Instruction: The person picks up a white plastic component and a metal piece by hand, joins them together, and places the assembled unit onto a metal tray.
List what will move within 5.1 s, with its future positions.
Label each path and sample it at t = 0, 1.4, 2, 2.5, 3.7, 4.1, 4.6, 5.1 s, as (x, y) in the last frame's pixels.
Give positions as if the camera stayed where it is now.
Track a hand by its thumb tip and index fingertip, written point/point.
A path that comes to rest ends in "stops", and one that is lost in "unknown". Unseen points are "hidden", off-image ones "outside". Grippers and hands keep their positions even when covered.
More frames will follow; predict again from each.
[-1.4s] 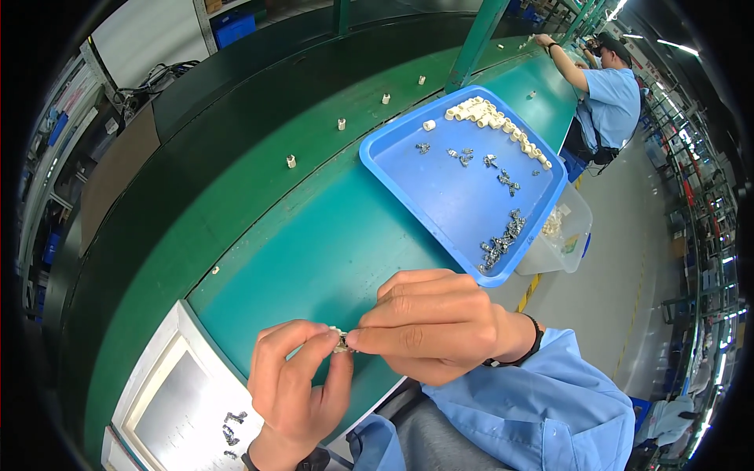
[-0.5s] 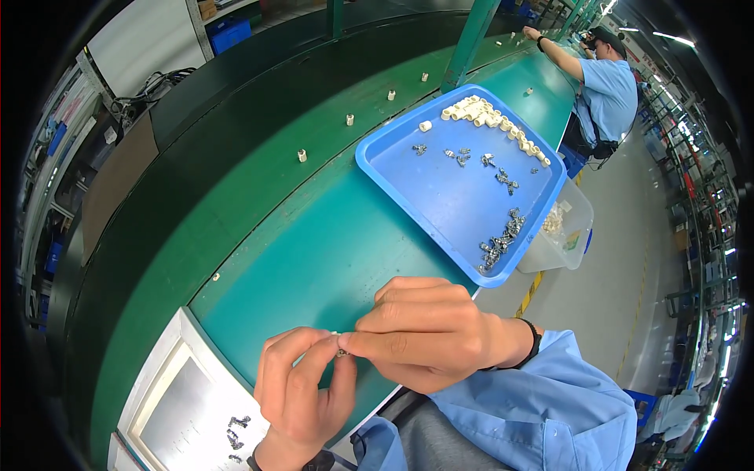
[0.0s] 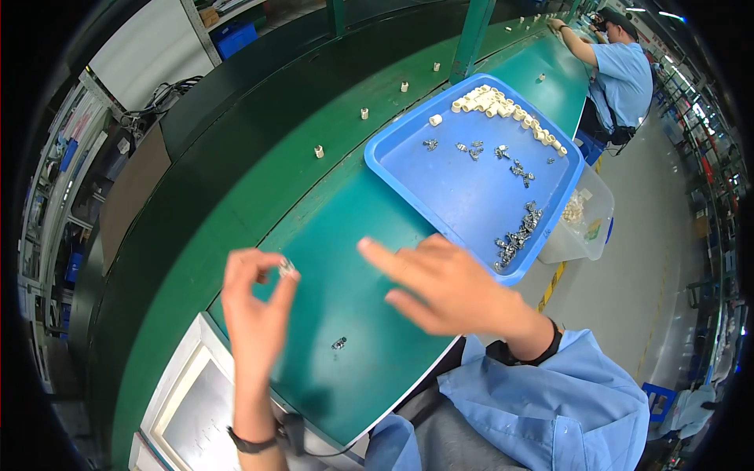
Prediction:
white plastic cylinder: (287, 268) (324, 155) stops
white plastic cylinder: hidden hidden hidden hidden hidden hidden (322, 337) (316, 360)
small metal clip: hidden hidden hidden hidden (383, 305) (369, 302) (333, 340) (323, 370)
left hand: (288, 271)/(276, 261) (173, 463)/(170, 460) outside outside (296, 345)/(298, 333) (323, 339)/(329, 327) (323, 344)/(320, 329) (310, 364)/(303, 349)
right hand: (403, 292)/(370, 244) (499, 208)/(498, 206) (480, 215)/(472, 202) (469, 229)/(461, 223) (389, 306)/(383, 301) (375, 307)/(373, 300) (348, 341)/(340, 333) (329, 379)/(330, 370)

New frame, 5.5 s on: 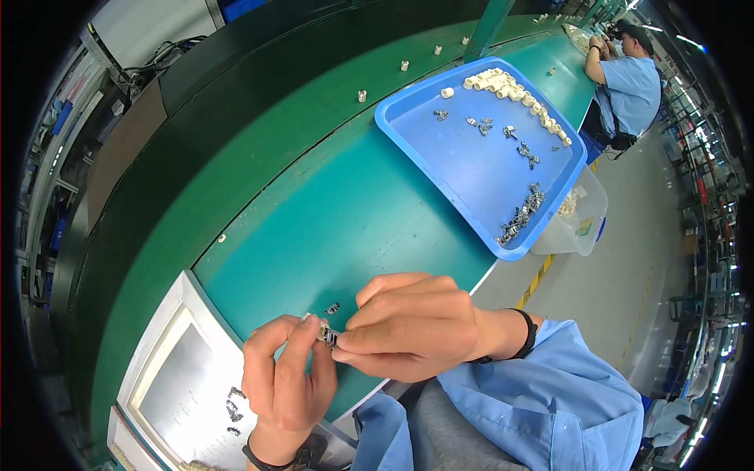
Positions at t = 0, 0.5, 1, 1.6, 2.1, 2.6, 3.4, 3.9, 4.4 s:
white plastic cylinder: (323, 331) (329, 333) (334, 336) (293, 284) (266, 244) (320, 120) (382, 82) stops
small metal clip: (331, 337) (335, 336) (341, 337) (295, 274) (271, 235) (332, 111) hidden hidden hidden
left hand: (310, 332)/(312, 316) (311, 331)/(319, 314) (320, 337)/(323, 318) (324, 344)/(332, 319) (270, 249)/(265, 231) (334, 116)/(328, 111) (153, 467)/(150, 463) (185, 466)/(182, 470) (173, 454)/(170, 458)
right hand: (337, 347)/(343, 338) (341, 343)/(346, 336) (348, 347)/(354, 340) (342, 346)/(341, 334) (439, 256)/(433, 233) (515, 180)/(510, 158) (436, 105)/(438, 102) (441, 91)/(450, 93) (459, 102)/(464, 109)

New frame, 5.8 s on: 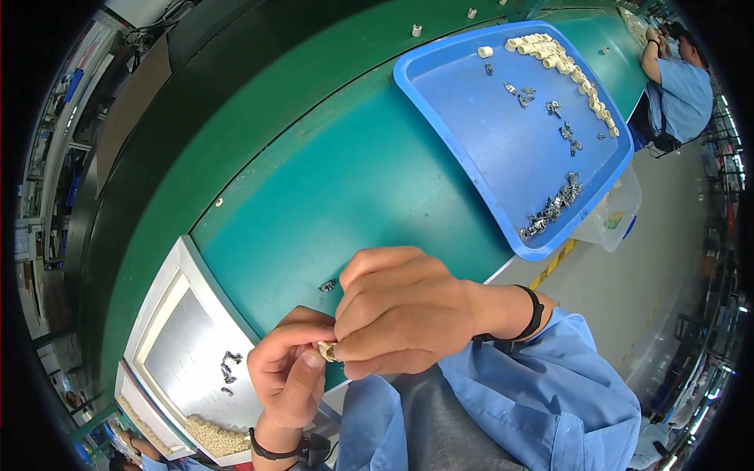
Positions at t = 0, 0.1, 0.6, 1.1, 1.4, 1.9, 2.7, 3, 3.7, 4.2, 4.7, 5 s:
white plastic cylinder: (326, 350) (330, 352) (336, 355) (283, 248) (249, 118) (273, 116) (329, 71) stops
small metal clip: (333, 352) (338, 355) (303, 292) (283, 248) (247, 112) (273, 109) hidden hidden hidden hidden hidden hidden
left hand: (318, 355)/(330, 334) (320, 356)/(332, 334) (323, 364)/(339, 339) (281, 257)/(281, 237) (249, 122)/(247, 118) (275, 117)/(269, 115) (160, 406)/(159, 403) (185, 411)/(185, 411) (189, 403)/(187, 407) (185, 404)/(183, 407) (180, 396)/(179, 399) (173, 389)/(172, 389)
right hand: (344, 373)/(342, 349) (347, 376)/(344, 351) (344, 379)/(344, 357) (406, 255)/(389, 217) (518, 179)/(519, 149) (516, 213)/(517, 186) (552, 212)/(549, 204) (546, 180)/(548, 178) (542, 170)/(538, 163) (527, 178)/(517, 173) (520, 175)/(516, 164) (525, 172)/(515, 162)

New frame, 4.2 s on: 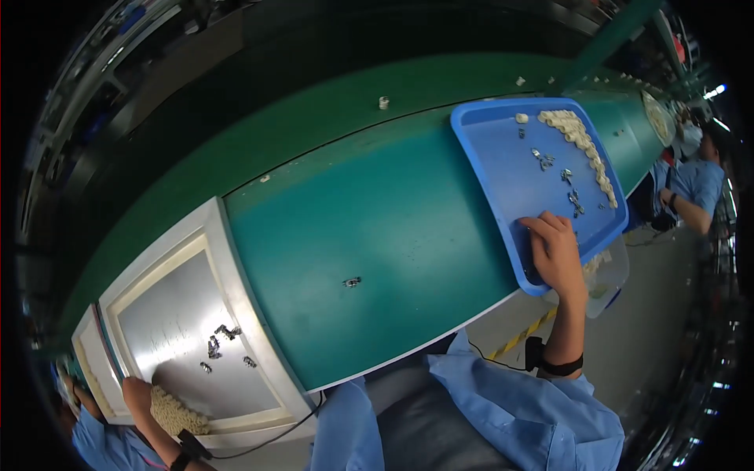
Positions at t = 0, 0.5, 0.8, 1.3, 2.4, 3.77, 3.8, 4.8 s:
white plastic cylinder: hidden hidden hidden hidden (348, 256) (309, 233) (317, 238) (354, 278)
small metal clip: hidden (526, 222) (535, 223) (532, 221) (518, 220) (371, 269) (375, 266) (372, 274)
left hand: (143, 378)/(140, 381) (140, 369)/(137, 372) (135, 359)/(133, 360) (136, 365)/(135, 362) (344, 263)/(354, 246) (307, 243)/(313, 215) (314, 250)/(320, 223) (348, 292)/(352, 260)
right hand: (540, 230)/(532, 224) (536, 225)/(534, 216) (541, 223)/(533, 214) (541, 218)/(536, 213) (514, 229)/(516, 219) (389, 272)/(382, 263) (393, 267)/(386, 258) (408, 271)/(409, 274)

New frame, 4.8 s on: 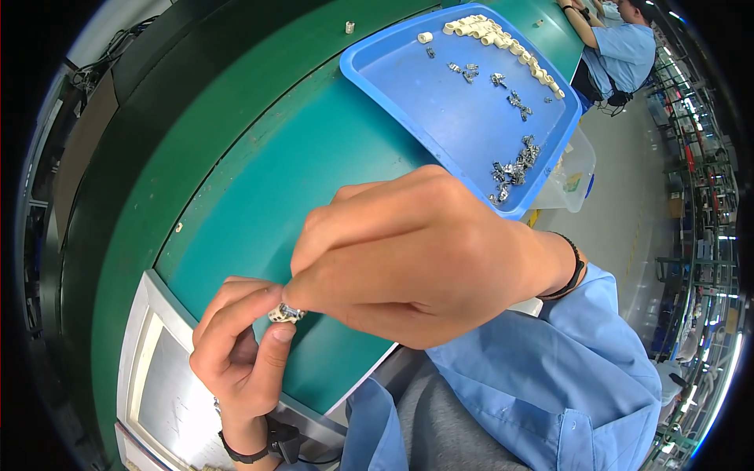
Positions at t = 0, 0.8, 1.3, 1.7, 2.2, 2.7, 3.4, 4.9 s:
white plastic cylinder: (283, 314) (295, 325) (299, 330) (307, 329) (304, 324) (157, 238) (187, 167) (187, 167)
small metal clip: (291, 311) (304, 320) (309, 326) (319, 328) (194, 266) (152, 237) hidden hidden
small metal clip: (309, 291) (309, 291) (309, 291) (309, 291) (309, 291) (309, 291) hidden (283, 373)
left hand: (292, 323)/(276, 291) (305, 334)/(291, 299) (311, 339)/(300, 307) (318, 341)/(308, 309) (318, 338)/(307, 306) (159, 247)/(150, 239) (110, 371)/(102, 364) (271, 344)/(244, 345)
right hand: (334, 284)/(333, 292) (346, 295)/(332, 306) (351, 312)/(336, 317) (365, 323)/(349, 325) (343, 326)/(320, 323) (351, 275)/(321, 257) (245, 309)/(240, 305) (314, 348)/(289, 351)

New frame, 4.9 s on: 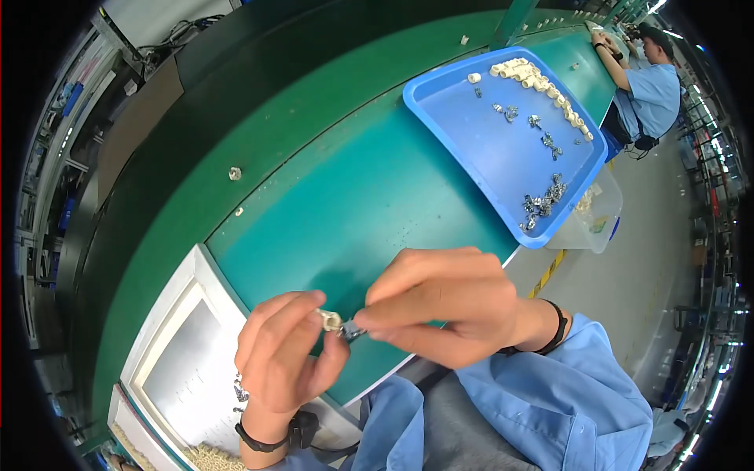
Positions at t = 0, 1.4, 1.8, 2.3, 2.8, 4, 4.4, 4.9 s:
white plastic cylinder: (331, 320) (339, 336) (342, 327) (348, 332) (352, 336) (356, 341) (354, 339) (354, 348)
small metal clip: (352, 330) (348, 332) (350, 320) (354, 325) (359, 329) (362, 337) (361, 342) (360, 347)
left hand: (323, 322)/(309, 312) (350, 339)/(333, 322) (352, 332)/(340, 302) (357, 335)/(346, 307) (361, 337)/(355, 308) (370, 347)/(360, 316) (368, 344)/(357, 313) (367, 353)/(354, 318)
right hand: (373, 320)/(359, 313) (371, 341)/(361, 336) (368, 333)/(360, 323) (364, 330)/(372, 315) (366, 337)/(381, 321) (369, 338)/(385, 323) (367, 337)/(381, 323) (373, 335)/(377, 326)

